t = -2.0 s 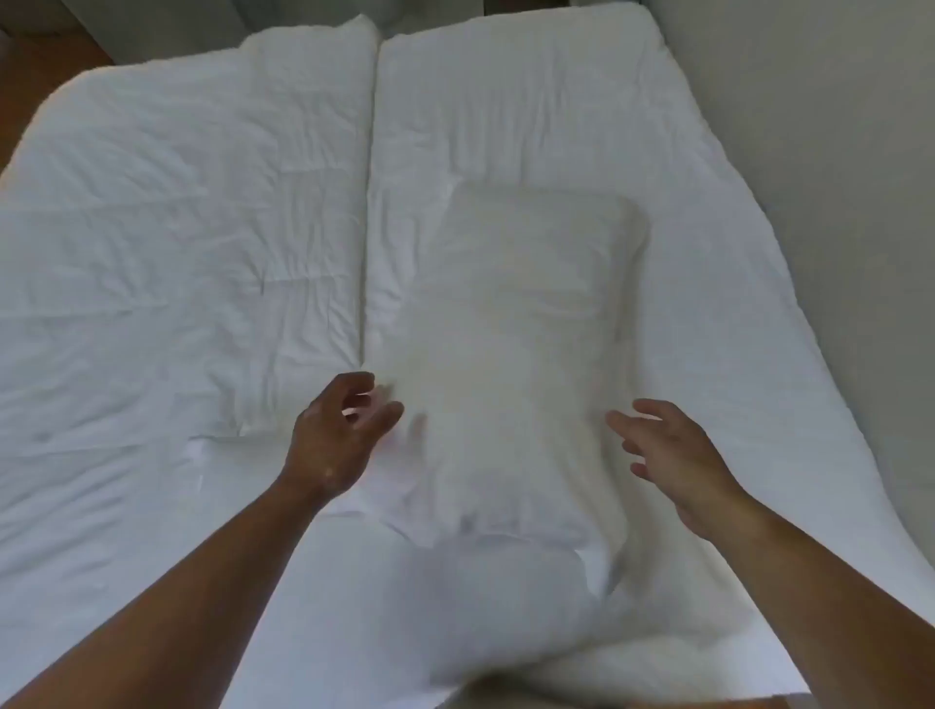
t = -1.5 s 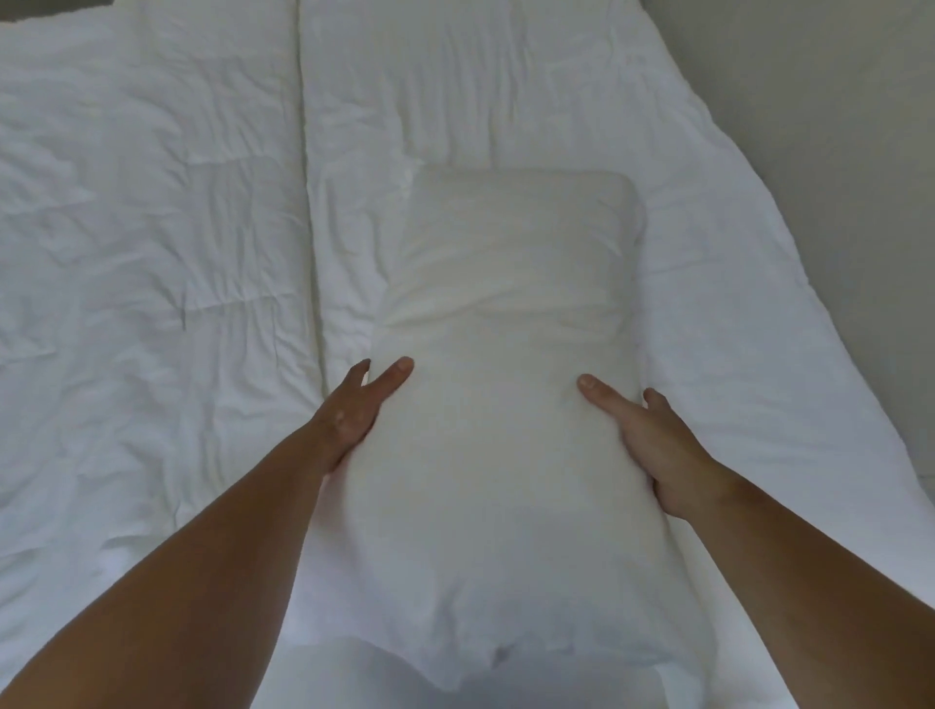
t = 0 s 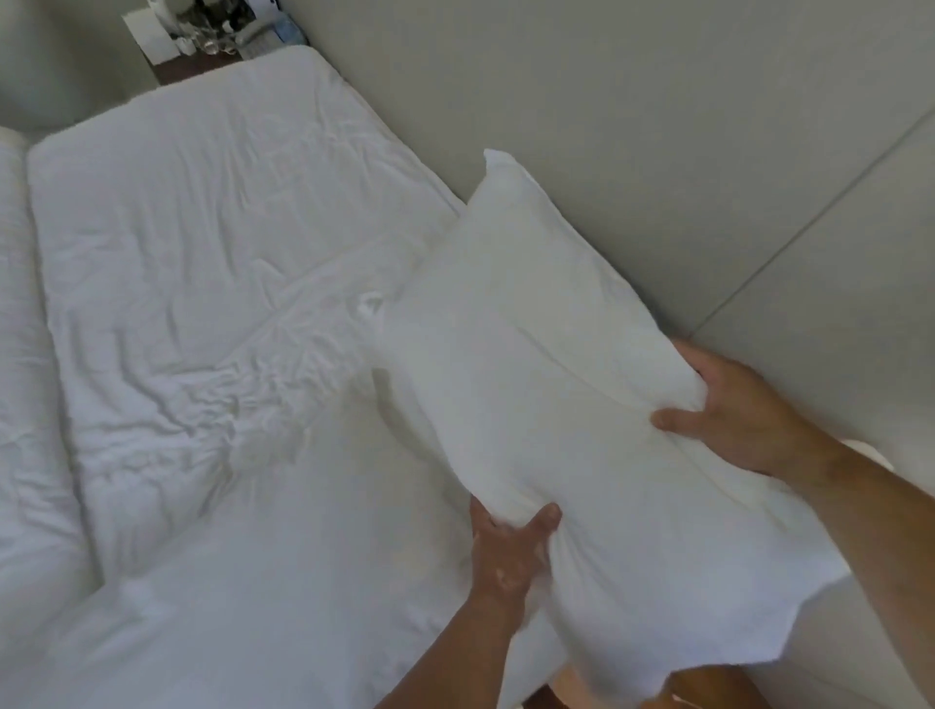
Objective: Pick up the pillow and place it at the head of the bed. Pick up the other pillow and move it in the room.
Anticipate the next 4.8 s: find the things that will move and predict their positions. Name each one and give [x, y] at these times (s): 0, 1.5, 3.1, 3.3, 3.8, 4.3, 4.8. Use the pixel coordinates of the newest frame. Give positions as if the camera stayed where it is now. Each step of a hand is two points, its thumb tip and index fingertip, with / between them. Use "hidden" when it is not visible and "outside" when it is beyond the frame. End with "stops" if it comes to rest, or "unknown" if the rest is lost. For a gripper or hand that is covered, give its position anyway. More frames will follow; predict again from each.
white pillow: [584, 446] [640, 366] [626, 340] [632, 331] [611, 343] stops
left hand: [573, 514]/[505, 480] [527, 232]/[542, 209] [505, 212]/[516, 174] [530, 213]/[550, 167] [467, 319]/[458, 254] [404, 704]/[366, 672] outside
right hand: [651, 426]/[641, 344] [768, 481]/[800, 446] [735, 431]/[780, 397] [742, 432]/[791, 399] [687, 481]/[684, 422] [549, 586]/[521, 552] [367, 612]/[342, 583]

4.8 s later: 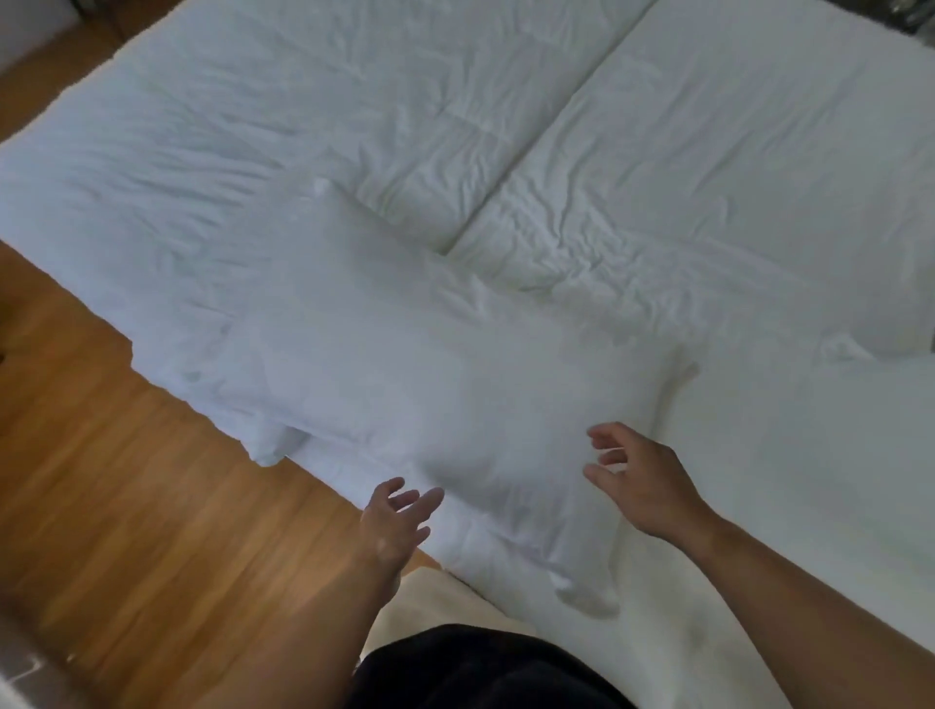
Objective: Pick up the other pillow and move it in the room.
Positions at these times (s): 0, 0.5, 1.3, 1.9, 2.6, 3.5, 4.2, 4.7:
white pillow: [435, 387] [384, 355] [380, 359] [352, 416] outside outside outside outside
left hand: [443, 495]/[406, 485] [417, 408]/[401, 436] [424, 416]/[411, 424] [258, 455]/[252, 413] outside outside outside outside
right hand: [585, 474]/[586, 442] [474, 318]/[494, 283] [457, 314]/[469, 307] [441, 327]/[453, 321] outside outside outside outside

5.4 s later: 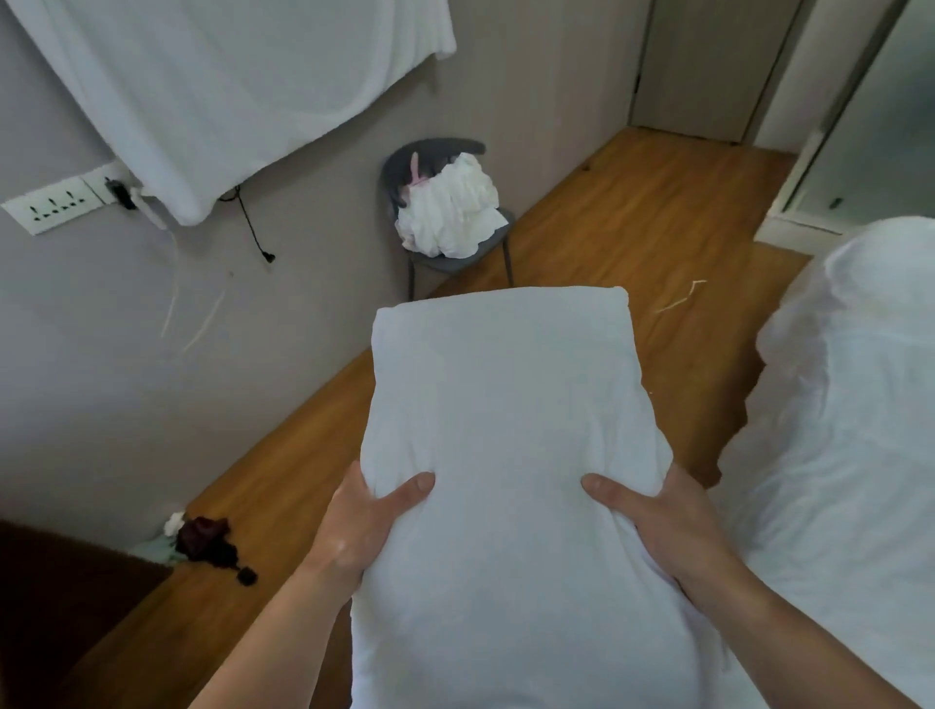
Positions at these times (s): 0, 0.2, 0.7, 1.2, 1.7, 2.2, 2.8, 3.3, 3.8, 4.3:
white pillow: [514, 500] [517, 422] [619, 275] [703, 190] [758, 114] [839, 68] [903, 43] outside outside outside
left hand: [442, 479]/[410, 440] [454, 375]/[433, 362] [578, 222]/[551, 237] [679, 138]/[640, 165] [742, 66]/[710, 97] [829, 26]/[786, 53] [894, 26]/[888, 27] outside outside outside
right hand: [586, 476]/[618, 457] [582, 404]/[616, 388] [672, 272]/[698, 265] [752, 179]/[788, 184] [801, 109]/[827, 115] [881, 58]/[897, 71] outside outside outside outside

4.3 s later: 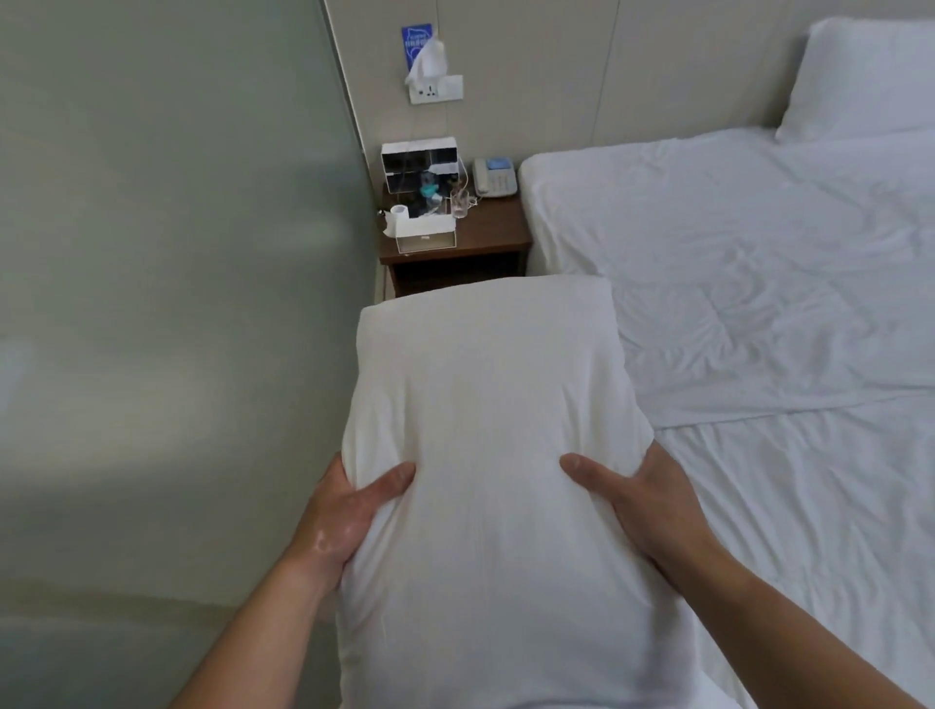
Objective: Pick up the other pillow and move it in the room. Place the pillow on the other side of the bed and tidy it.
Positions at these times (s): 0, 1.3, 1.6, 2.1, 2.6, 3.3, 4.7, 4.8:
white pillow: [500, 485] [521, 140] [554, 115] [615, 92] [633, 91] [628, 150] [610, 148] [610, 137]
left hand: [416, 472]/[385, 435] [482, 114]/[482, 137] [524, 91]/[518, 104] [588, 83]/[587, 71] [628, 55]/[636, 69] [623, 131]/[620, 133] [574, 141]/[571, 147] [574, 132]/[569, 135]
right hand: [565, 462]/[591, 422] [555, 132]/[579, 135] [587, 107]/[609, 116] [646, 79]/[670, 90] [651, 99]/[662, 111] [639, 146]/[642, 174] [649, 133]/[656, 134] [654, 122]/[662, 120]

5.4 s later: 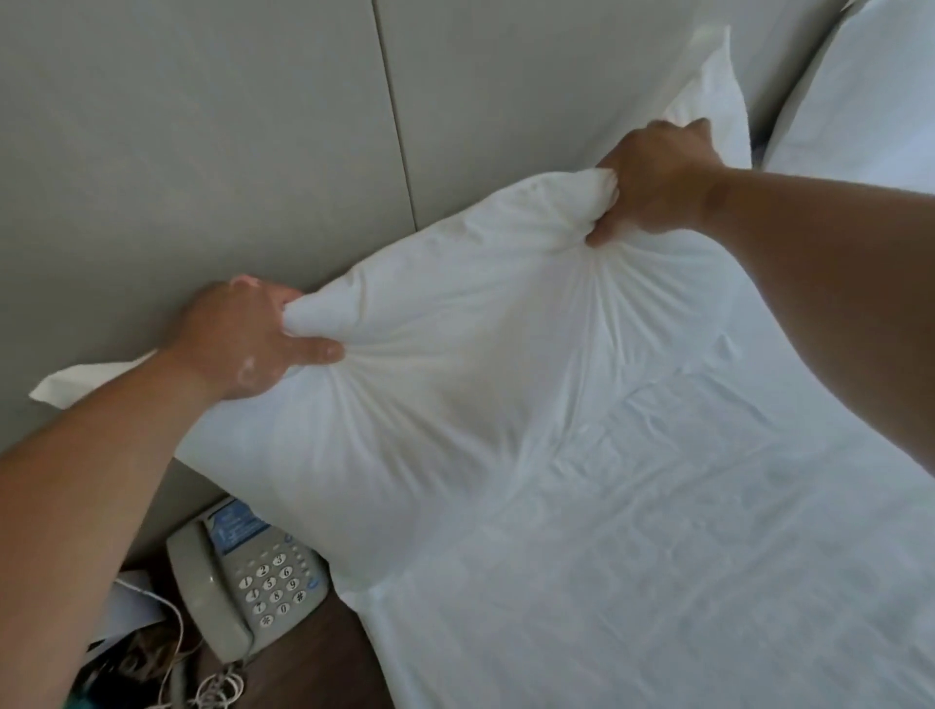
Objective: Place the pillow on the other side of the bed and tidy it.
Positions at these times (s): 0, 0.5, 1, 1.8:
left hand: [346, 351]/[319, 333] [332, 348]/[291, 343] [322, 323]/[276, 322] [294, 341]/[269, 310]
right hand: [584, 245]/[607, 201] [572, 252]/[560, 210] [580, 232]/[573, 184] [682, 211]/[669, 145]

